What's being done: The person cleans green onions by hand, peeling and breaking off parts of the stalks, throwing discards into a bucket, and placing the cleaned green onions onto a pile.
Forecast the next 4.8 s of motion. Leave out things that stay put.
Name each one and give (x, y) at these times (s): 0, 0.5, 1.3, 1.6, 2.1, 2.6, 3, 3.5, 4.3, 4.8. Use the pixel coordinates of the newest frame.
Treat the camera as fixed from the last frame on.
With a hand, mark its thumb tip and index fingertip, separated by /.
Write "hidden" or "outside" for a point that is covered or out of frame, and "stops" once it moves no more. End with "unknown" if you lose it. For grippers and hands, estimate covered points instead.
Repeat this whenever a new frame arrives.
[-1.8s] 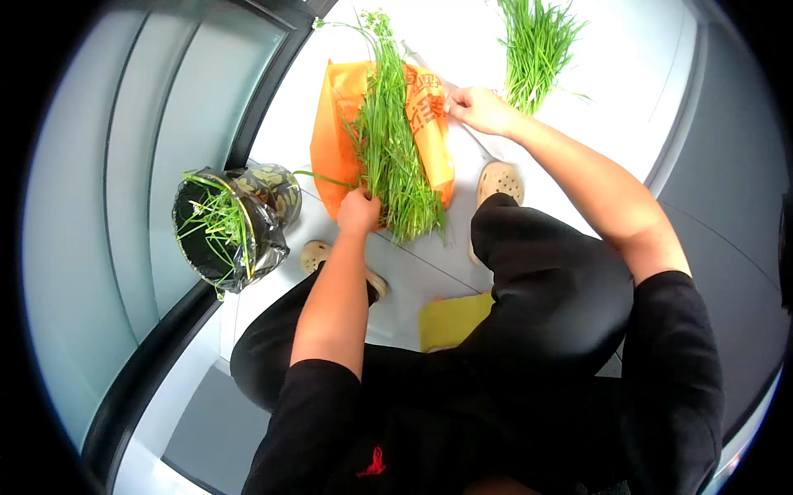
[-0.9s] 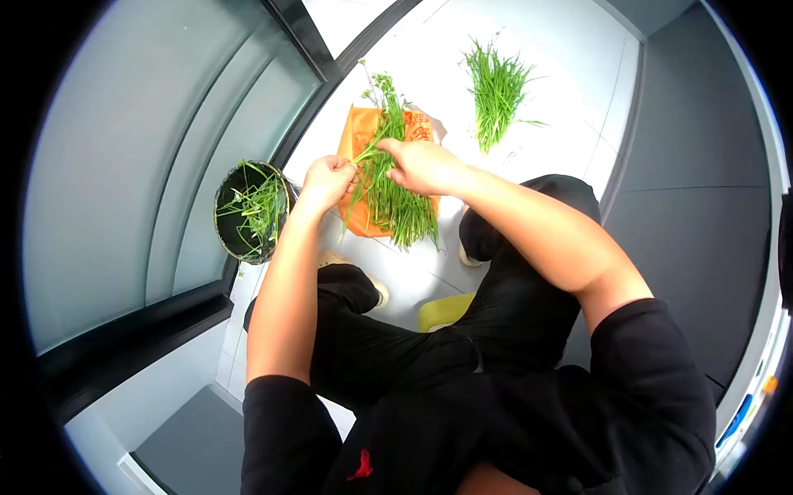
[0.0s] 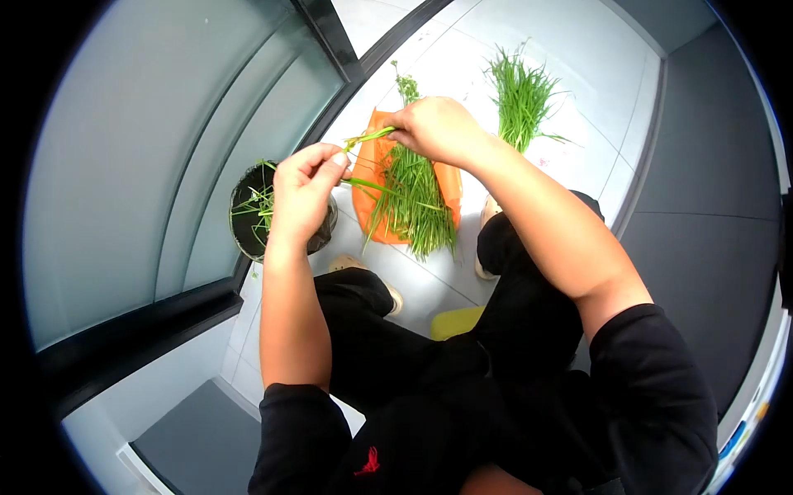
green onion stalk: (382, 132) (379, 120) (396, 112) (373, 137) (391, 140) (387, 127) (359, 137) (361, 152) (360, 126) (422, 129)
stem with white flower head: hidden hidden hidden hidden hidden hidden hidden hidden (339, 60) (434, 69)
left hand: (339, 156)/(347, 159) (231, 192)/(228, 194) (276, 166)/(265, 150) (352, 157)/(354, 155) (236, 157)/(244, 151) (244, 202)/(232, 195) (313, 153)/(325, 155) (363, 153)/(387, 161) (364, 130)/(387, 135) (419, 160)/(425, 172)
right hand: (394, 138)/(399, 131) (389, 129)/(393, 123) (409, 121)/(410, 115) (394, 141)/(396, 135) (408, 142)/(409, 139) (399, 136)/(400, 127) (374, 141)/(361, 126) (397, 209)/(378, 197) (397, 224)/(407, 233) (433, 100)/(428, 112)

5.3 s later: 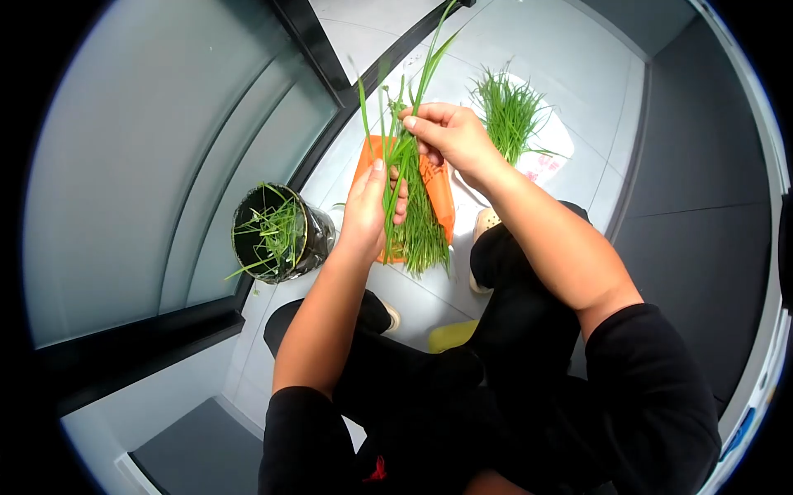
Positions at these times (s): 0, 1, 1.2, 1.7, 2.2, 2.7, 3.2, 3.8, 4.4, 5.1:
green onion stalk: (388, 173) (354, 154) (327, 158) (317, 180) (308, 181) (314, 169) (522, 60) (511, 115) hidden hidden
stem with white flower head: (418, 105) (409, 123) (419, 128) (431, 102) (329, 149) (353, 91) (558, 85) (528, 102) (298, 197) (258, 176)
left hand: (379, 162)/(396, 176) (385, 162)/(392, 168) (328, 156)/(345, 172) (300, 156)/(322, 174) (265, 157)/(284, 160) (186, 196)/(198, 194) (239, 153)/(250, 154) (337, 125)/(348, 125) (221, 193)/(229, 186) (261, 169)/(276, 157)
right hand: (408, 122)/(401, 122) (397, 141)/(391, 120) (413, 119)/(410, 99) (413, 120)/(412, 127) (368, 202)/(373, 208) (415, 161)/(416, 172) (558, 98)/(545, 93) (525, 100)/(521, 103) (393, 196)/(396, 201) (369, 229)/(361, 206)

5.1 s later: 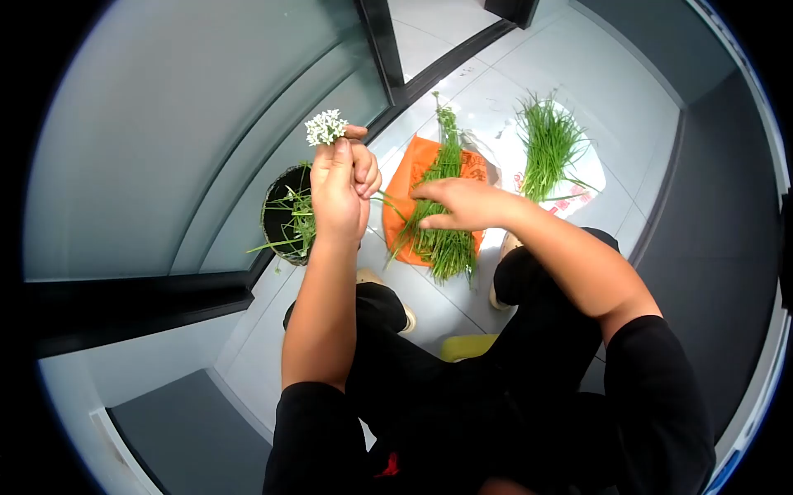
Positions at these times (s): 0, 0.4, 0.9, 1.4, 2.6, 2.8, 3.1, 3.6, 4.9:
stem with white flower head: (337, 146) (396, 145) (409, 144) (402, 144) (379, 127) (376, 130) (383, 135) (408, 142) hidden
left hand: (341, 140)/(361, 131) (396, 141)/(417, 134) (395, 150)/(398, 158) (407, 142)/(426, 143) (382, 134)/(395, 153) (378, 131)/(395, 141) (378, 133)/(399, 143) (406, 154)/(405, 161) (308, 227)/(289, 204)
right hand: (425, 224)/(418, 201) (420, 185)/(418, 195) (444, 155)/(450, 151) (420, 166)/(421, 177) (445, 146)/(443, 144) (419, 170)/(414, 174) (415, 177)/(416, 188) (447, 131)/(445, 131) (409, 157)/(403, 152)

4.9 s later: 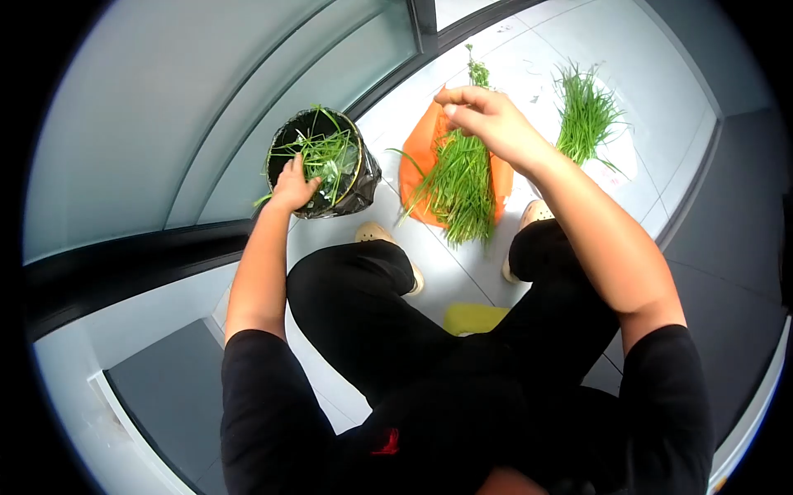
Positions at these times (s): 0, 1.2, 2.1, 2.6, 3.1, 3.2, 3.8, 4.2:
green onion stalk: hidden hidden (463, 157) (550, 55) (522, 63) (517, 70) (538, 83) (540, 82)
left hand: (317, 177)/(297, 151) (427, 145)/(426, 141) (440, 202)/(435, 215) (397, 160)/(391, 174) (377, 131)/(370, 121) (450, 142)/(448, 137) (460, 141)/(462, 135) (455, 142)/(458, 134)
right hand: (447, 112)/(439, 104) (472, 147)/(474, 148) (444, 168)/(439, 180) (513, 64)/(503, 84) (487, 79)/(478, 99) (481, 89)/(471, 105) (496, 97)/(481, 127) (499, 99)/(494, 125)

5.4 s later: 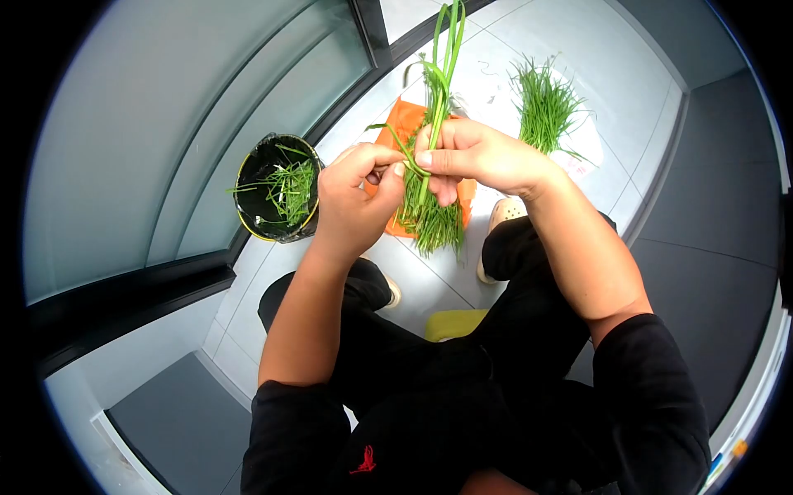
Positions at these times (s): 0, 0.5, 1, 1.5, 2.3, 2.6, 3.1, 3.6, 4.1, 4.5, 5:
green onion stalk: (439, 105) (455, 90) (453, 86) (493, 75) (471, 92) (473, 93) (472, 84) (481, 69) (452, 76) (444, 91) (432, 95)
left hand: (399, 169)/(401, 162) (288, 147)/(293, 144) (328, 152)/(329, 145) (372, 125)/(379, 137) (392, 148)/(387, 144) (393, 142)/(400, 155) (396, 149)/(392, 150) (391, 157)/(381, 155) (380, 136)/(389, 151) (386, 137)/(401, 147) (407, 138)/(419, 149)
right hand: (418, 157)/(425, 175) (418, 141)/(425, 154) (411, 143)/(419, 143) (459, 82)/(449, 92) (412, 127)/(404, 134) (415, 132)/(404, 137) (437, 98)/(435, 122) (460, 77)/(449, 91) (454, 85)/(457, 109) (441, 97)/(452, 119) (444, 102)/(442, 111)

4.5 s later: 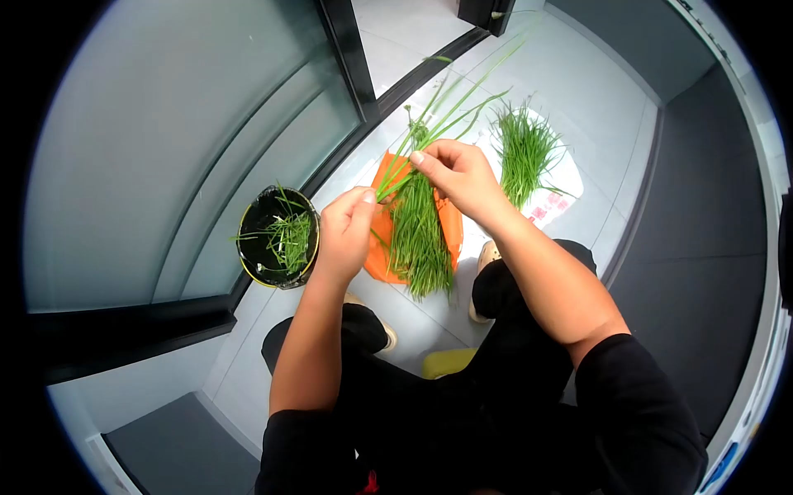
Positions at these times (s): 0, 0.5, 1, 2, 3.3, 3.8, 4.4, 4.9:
green onion stalk: (419, 151) (409, 155) (384, 170) (349, 157) (300, 167) (392, 177) (336, 195) (305, 194)
thin stem with small flower bud: hidden (476, 110) (464, 129) (459, 131) (397, 208) (405, 186) (386, 210) (320, 142)
left hand: (372, 193)/(385, 202) (390, 194)/(401, 202) (374, 186)/(387, 195) (350, 178)/(361, 184) (306, 174)/(322, 175) (383, 206)/(383, 205) (333, 186)/(358, 173) (294, 184)/(318, 172)
right hand: (416, 156)/(427, 174) (418, 161)/(417, 169) (413, 175)/(414, 176) (447, 138)/(442, 140) (405, 213)/(418, 217) (396, 198)/(406, 207) (377, 233)/(376, 242) (358, 219)/(360, 222)

